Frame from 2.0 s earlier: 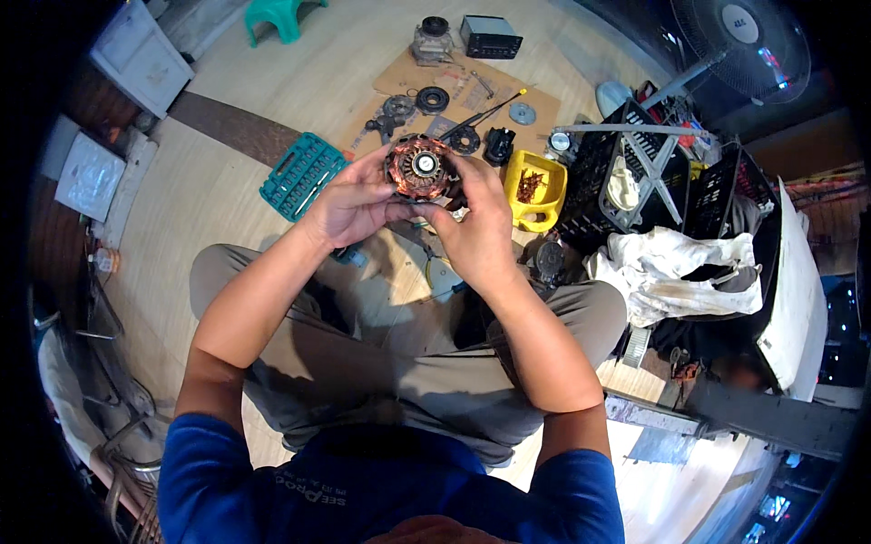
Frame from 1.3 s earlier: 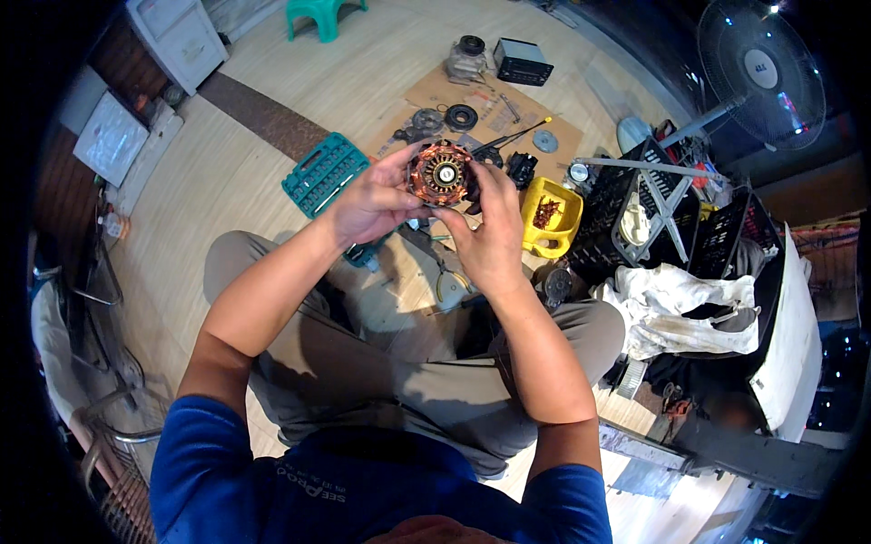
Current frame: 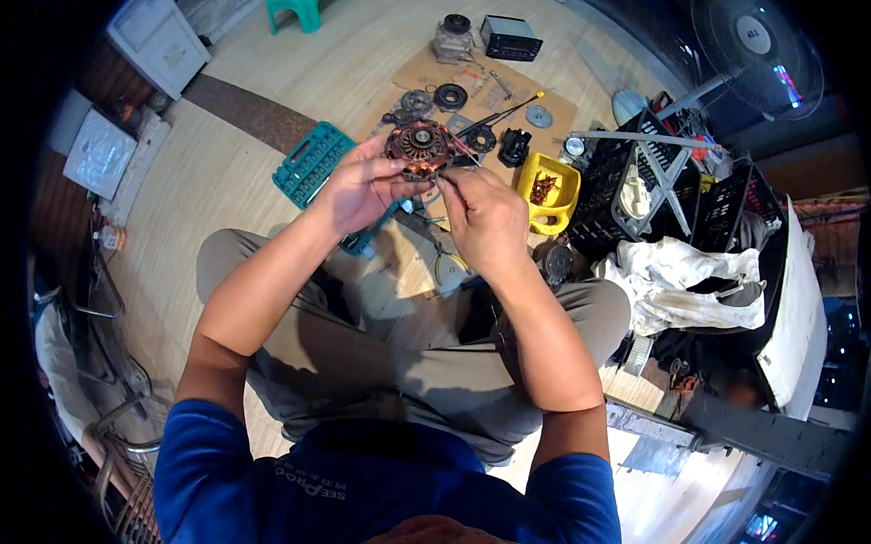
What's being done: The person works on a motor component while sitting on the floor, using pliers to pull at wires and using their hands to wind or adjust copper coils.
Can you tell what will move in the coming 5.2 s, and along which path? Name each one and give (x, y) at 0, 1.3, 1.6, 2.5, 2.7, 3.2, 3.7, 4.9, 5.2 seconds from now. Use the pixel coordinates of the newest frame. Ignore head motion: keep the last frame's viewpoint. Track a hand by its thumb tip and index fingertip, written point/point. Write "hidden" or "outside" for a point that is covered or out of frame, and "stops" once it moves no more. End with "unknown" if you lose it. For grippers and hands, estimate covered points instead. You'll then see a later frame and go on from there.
copper-wound motor armature: (419, 148) (439, 163) (443, 163) (440, 167) (441, 167) (441, 168) (435, 169) (437, 172) (439, 191)
left hand: (401, 159)/(420, 133) (399, 157)/(435, 142) (409, 163)/(438, 144) (406, 173)/(426, 132) (404, 167)/(429, 132) (407, 161)/(435, 136) (406, 165)/(431, 140) (411, 176)/(433, 133) (420, 188)/(444, 155)
right hand: (442, 187)/(450, 179) (439, 205)/(469, 144) (443, 203)/(472, 145) (445, 209)/(469, 145) (445, 207)/(473, 142) (443, 208)/(477, 145) (439, 210)/(470, 147) (438, 212)/(462, 157) (464, 188)/(466, 168)

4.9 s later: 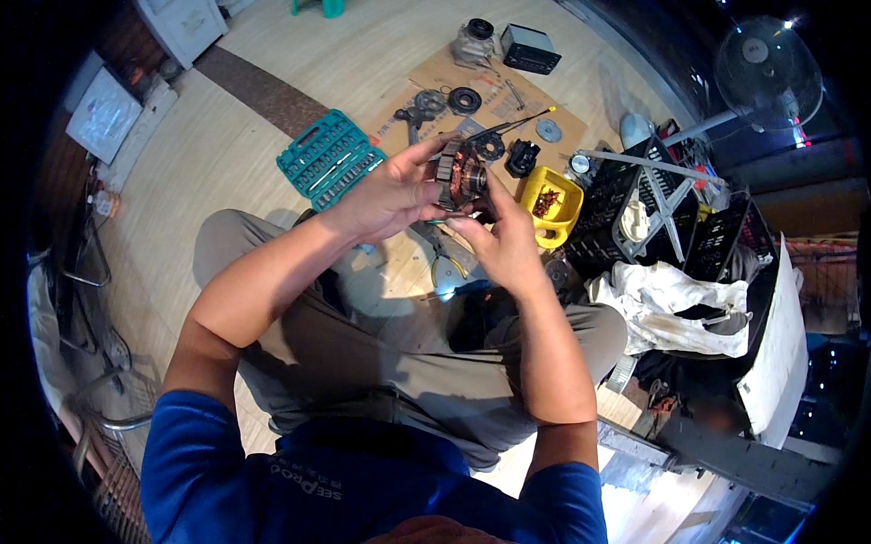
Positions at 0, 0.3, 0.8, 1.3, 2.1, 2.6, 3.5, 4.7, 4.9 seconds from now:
copper-wound motor armature: (460, 178) (460, 198) (463, 201) (459, 206) (463, 199) (459, 206) (453, 187) (404, 155) (401, 156)
left hand: (437, 179)/(460, 138) (443, 192)/(466, 162) (447, 194)/(471, 169) (448, 198)/(469, 177) (445, 205)/(470, 169) (449, 211)/(468, 177) (435, 177)/(461, 158) (379, 137)/(403, 123) (378, 140)/(404, 127)
right hand: (456, 218)/(484, 166) (487, 198)/(491, 178) (485, 204)/(487, 187) (481, 208)/(488, 192) (478, 212)/(483, 189) (479, 216)/(482, 196) (513, 182)/(524, 161) (442, 261)/(451, 257) (442, 260)/(448, 259)

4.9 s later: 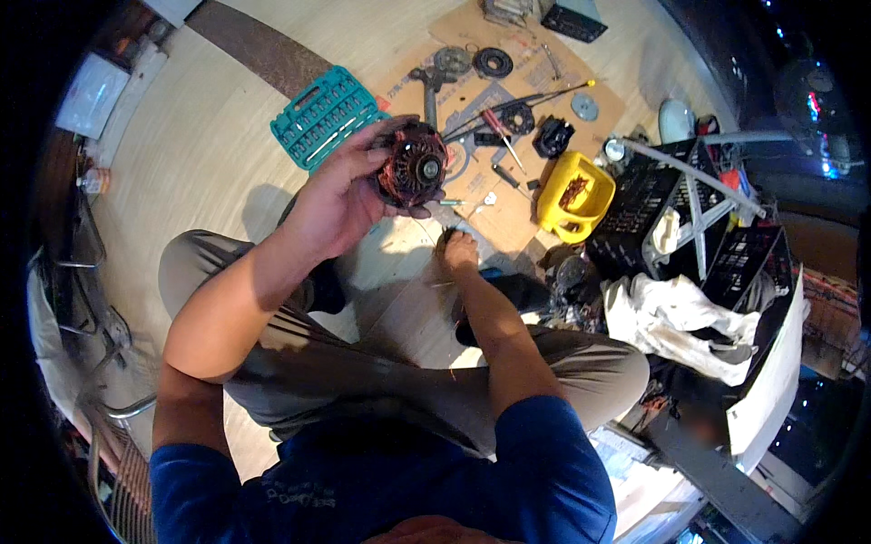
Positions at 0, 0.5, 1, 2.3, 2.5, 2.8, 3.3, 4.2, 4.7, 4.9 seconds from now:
copper-wound motor armature: (411, 166) (421, 163) (454, 187) (450, 195) (457, 203) (461, 210) (455, 207) (452, 217) (449, 214) (448, 210)
yellow-handled pliers: (446, 245) (459, 227) (552, 247) (550, 249) (545, 257) (540, 262) (529, 263) (534, 277) (527, 270) (564, 276)
left hand: (379, 147)/(417, 121) (378, 131)/(434, 122) (403, 138)/(472, 142) (423, 141)/(475, 162) (431, 152)/(480, 171) (436, 160)/(486, 183) (440, 157)/(480, 183) (437, 156)/(480, 197) (438, 159)/(477, 194) (433, 158)/(471, 195)
right hand: (450, 239)/(457, 238) (457, 234)/(468, 229) (586, 212)/(579, 200) (541, 230)/(558, 186) (541, 239)/(546, 197) (535, 244)/(537, 202) (528, 244)/(530, 201) (533, 246)/(527, 208) (532, 239)/(524, 206) (541, 221)/(547, 188)

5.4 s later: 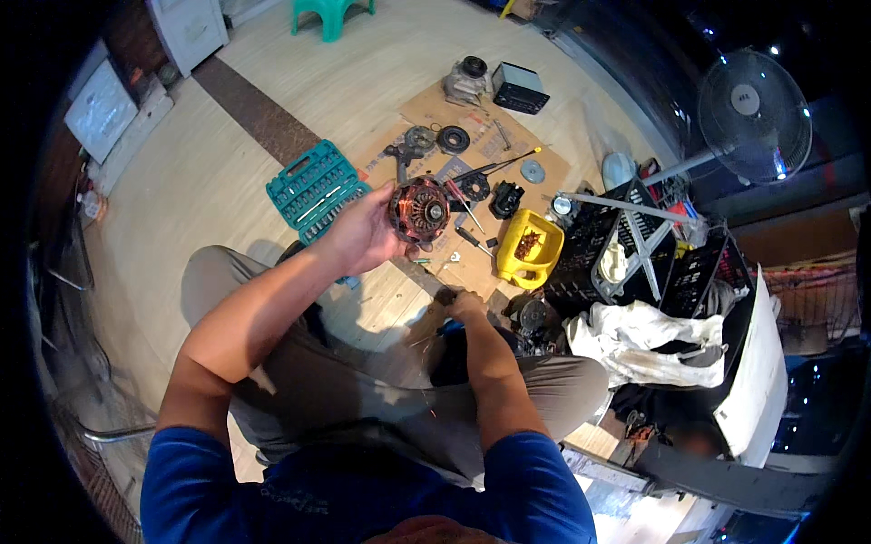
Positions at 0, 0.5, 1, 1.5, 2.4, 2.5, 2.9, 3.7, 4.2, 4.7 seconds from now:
copper-wound motor armature: (421, 211) (453, 216) (448, 235) (441, 222) (402, 197) (392, 200) (393, 193) (383, 204) (380, 206) (401, 207)
left hand: (390, 179)/(429, 188) (429, 190)/(459, 184) (441, 236)/(457, 201) (441, 224)/(444, 187) (395, 191)/(401, 163) (394, 200)/(390, 168) (393, 192)/(384, 161) (360, 176)/(393, 187) (387, 195)/(383, 175) (390, 178)/(402, 190)
right hand: (445, 310)/(462, 296) (503, 186)/(502, 172) (477, 239)/(477, 223) (469, 249)/(472, 235) (521, 266)/(527, 257) (498, 279)/(502, 270) (475, 276)/(478, 261) (496, 327)/(500, 312) (546, 330)/(548, 311) (442, 463)/(437, 451)

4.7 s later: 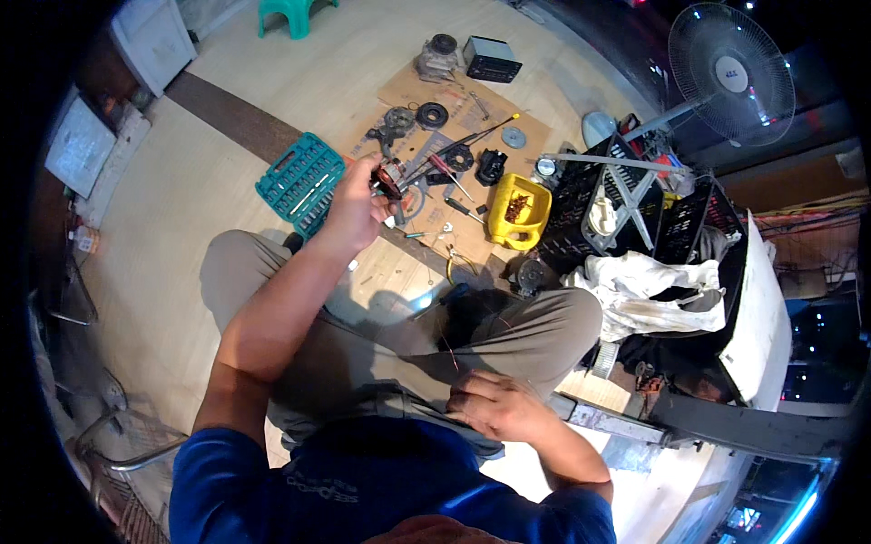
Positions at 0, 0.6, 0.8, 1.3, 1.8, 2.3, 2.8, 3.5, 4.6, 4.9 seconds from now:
copper-wound motor armature: (388, 181) (383, 165) (373, 173) (369, 166) (352, 164) (338, 159) (389, 205) (412, 232) (439, 223) (430, 224)
left hand: (374, 155)/(387, 165) (352, 156)/(377, 127) (335, 169)/(368, 132) (351, 181)/(358, 131) (328, 160)/(345, 127) (338, 157)/(325, 127) (372, 195)/(376, 180) (380, 218)/(412, 191) (426, 247)/(437, 193) (419, 248)/(430, 192)
right hand: (458, 418)/(452, 406) (425, 275)/(436, 254) (372, 237)/(367, 229) (363, 277)/(352, 267) (416, 277)/(405, 280) (451, 423)/(435, 423) (502, 464)/(497, 464) (596, 331)/(603, 327) (486, 260)/(481, 261) (465, 253)/(458, 260)

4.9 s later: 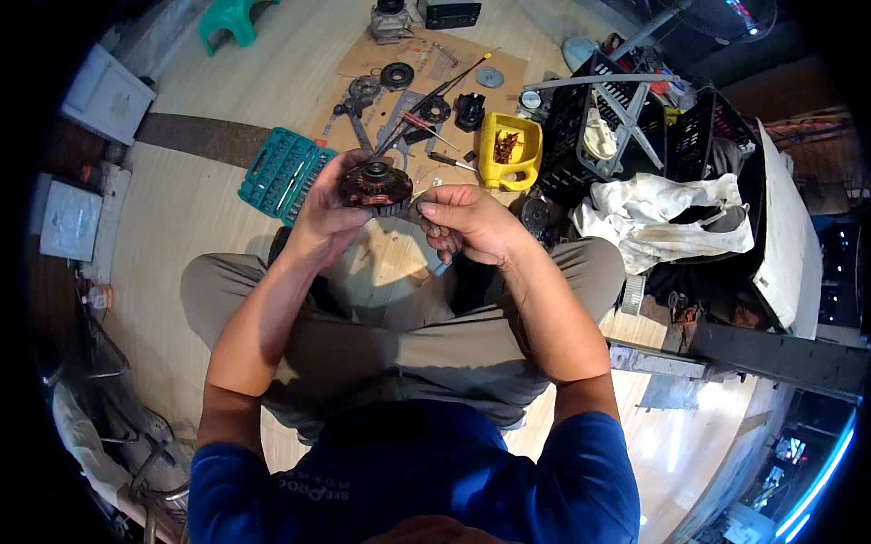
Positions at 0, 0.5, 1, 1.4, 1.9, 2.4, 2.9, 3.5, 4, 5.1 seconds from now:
copper-wound motor armature: (376, 186) (385, 190) (368, 176) (366, 183) (349, 169) (368, 186) (389, 202) (361, 183) (357, 177) (370, 198)
left hand: (366, 215)/(371, 153) (381, 221)/(385, 159) (369, 190)/(364, 152) (376, 203)/(365, 151) (340, 173)/(337, 148) (366, 209)/(359, 150) (386, 240)/(376, 149) (374, 214)/(346, 145) (370, 205)/(354, 139) (363, 224)/(364, 156)
right hand: (427, 207)/(422, 217) (427, 213)/(415, 220) (428, 260)/(424, 256) (516, 167)/(519, 160) (566, 342)/(564, 335) (591, 408)/(588, 403) (415, 239)/(405, 222) (424, 289)/(417, 286) (531, 212)/(526, 207) (557, 437)/(550, 430)

